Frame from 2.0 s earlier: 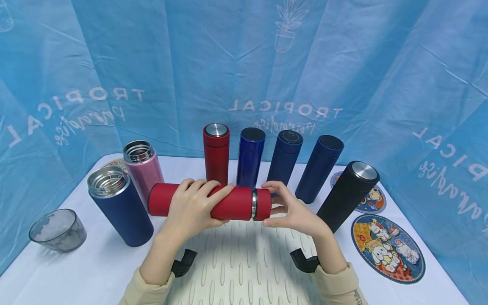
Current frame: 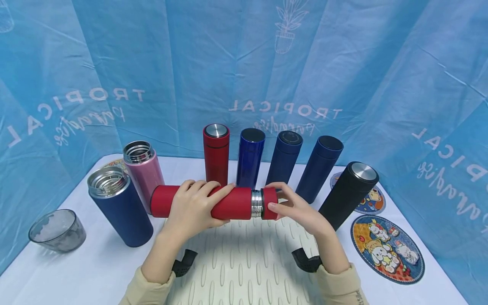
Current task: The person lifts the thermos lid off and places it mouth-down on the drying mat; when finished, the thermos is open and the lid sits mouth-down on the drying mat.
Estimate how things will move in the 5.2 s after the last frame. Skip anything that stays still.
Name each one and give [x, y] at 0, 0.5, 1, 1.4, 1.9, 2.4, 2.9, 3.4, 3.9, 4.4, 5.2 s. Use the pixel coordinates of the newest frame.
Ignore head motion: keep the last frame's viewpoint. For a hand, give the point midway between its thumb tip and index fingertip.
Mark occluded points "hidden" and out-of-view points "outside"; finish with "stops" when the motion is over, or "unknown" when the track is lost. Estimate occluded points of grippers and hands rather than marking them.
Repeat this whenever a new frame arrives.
red thermos body: [204, 202] [205, 201] [209, 194] [203, 166] [192, 167] [189, 169] [186, 164] [183, 161] stops
red steel-topped thermos lid: [270, 203] [273, 200] [272, 203] [271, 204] [270, 204] [271, 205] [270, 205] [270, 204] [268, 205] [245, 206] [234, 213]
left hand: [225, 203] [225, 201] [220, 193] [199, 167] [189, 165] [185, 167] [180, 157] [177, 151] stops
right hand: [263, 195] [266, 196] [262, 201] [261, 202] [261, 202] [261, 202] [260, 203] [260, 203] [259, 202] [234, 204] [224, 210]

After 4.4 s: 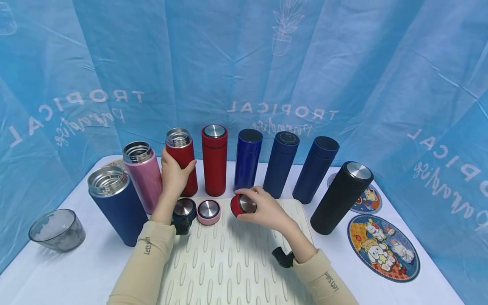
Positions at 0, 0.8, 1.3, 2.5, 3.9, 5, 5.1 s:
red steel-topped thermos lid: [243, 205] [232, 212] stops
right hand: [232, 204] [222, 210] [222, 208] [273, 194] [280, 199] unknown

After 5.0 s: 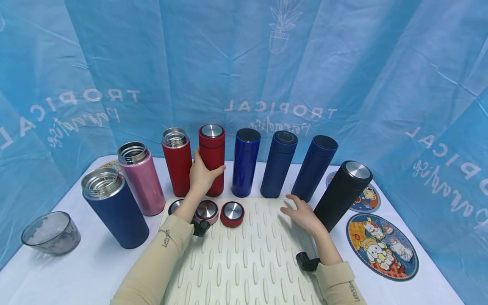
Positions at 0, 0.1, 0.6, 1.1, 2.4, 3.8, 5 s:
red thermos body: [213, 168] [213, 168] [212, 168] [204, 174] [203, 193] [210, 206] [210, 205]
red steel-topped thermos lid: [212, 136] [212, 135] [212, 136] [208, 152] [254, 194] [265, 207] [265, 209]
left hand: [208, 155] [208, 156] [210, 155] [203, 167] [220, 192] [229, 206] [230, 206]

